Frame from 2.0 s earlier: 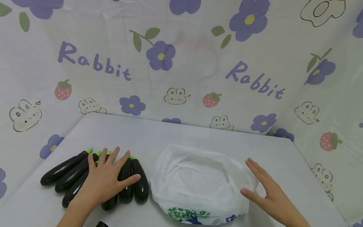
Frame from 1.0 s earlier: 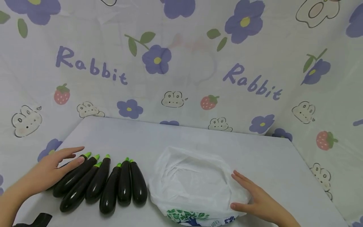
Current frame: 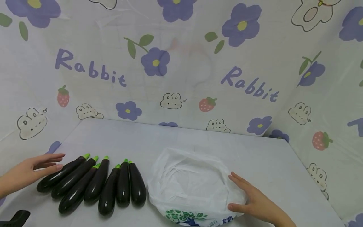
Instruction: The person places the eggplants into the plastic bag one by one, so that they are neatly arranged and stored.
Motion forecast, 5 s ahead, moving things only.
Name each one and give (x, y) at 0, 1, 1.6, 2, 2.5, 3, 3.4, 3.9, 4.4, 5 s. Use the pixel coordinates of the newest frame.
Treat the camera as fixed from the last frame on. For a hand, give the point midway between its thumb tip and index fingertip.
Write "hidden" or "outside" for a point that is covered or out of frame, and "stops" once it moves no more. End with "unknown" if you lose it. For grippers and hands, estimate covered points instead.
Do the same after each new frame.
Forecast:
dark purple eggplant with green stem: (62, 174) (63, 176) (63, 176) (61, 175) (64, 171) (75, 165) (98, 166) (130, 171) (162, 175) (185, 183)
left hand: (78, 157) (80, 166) (79, 165) (78, 164) (80, 161) (91, 156) (108, 159) (138, 163) (168, 165) (189, 172)

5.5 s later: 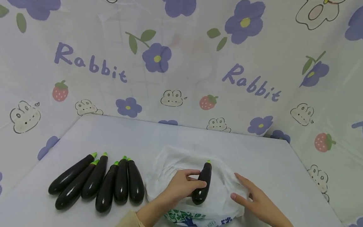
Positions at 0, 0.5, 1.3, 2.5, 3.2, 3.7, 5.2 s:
dark purple eggplant with green stem: (202, 183) (216, 185) (220, 191) (222, 193) stops
left hand: (205, 172) (216, 174) (220, 180) (221, 182) (221, 181) (219, 181) (218, 183)
right hand: (232, 177) (235, 179) (229, 180) (228, 182) (227, 175) (226, 177) (224, 178)

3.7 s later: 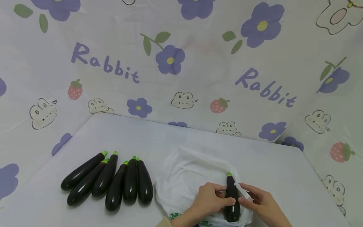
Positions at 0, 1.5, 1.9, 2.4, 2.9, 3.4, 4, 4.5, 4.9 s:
left hand: (229, 186) (228, 188) (216, 182) (174, 166) (138, 157) (94, 152) (89, 158) (94, 162) (94, 163)

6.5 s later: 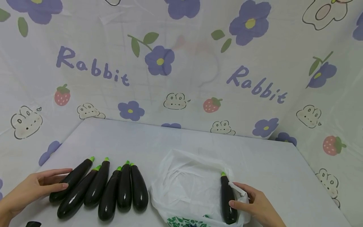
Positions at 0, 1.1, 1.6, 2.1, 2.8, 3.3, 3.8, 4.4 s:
dark purple eggplant with green stem: (71, 180) (70, 179) (70, 179) (71, 175) (76, 171) (82, 169) (91, 172) (101, 177)
left hand: (82, 170) (81, 168) (82, 168) (83, 165) (88, 160) (91, 159) (100, 162) (109, 164)

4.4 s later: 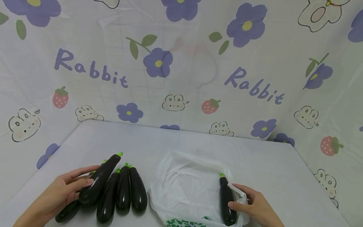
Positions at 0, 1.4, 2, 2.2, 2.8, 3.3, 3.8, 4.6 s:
dark purple eggplant with green stem: (100, 179) (145, 188) (178, 195) (186, 195) (203, 194) (213, 192) (213, 196) (213, 197)
left hand: (107, 166) (148, 174) (179, 181) (187, 181) (204, 181) (214, 180) (215, 185) (214, 187)

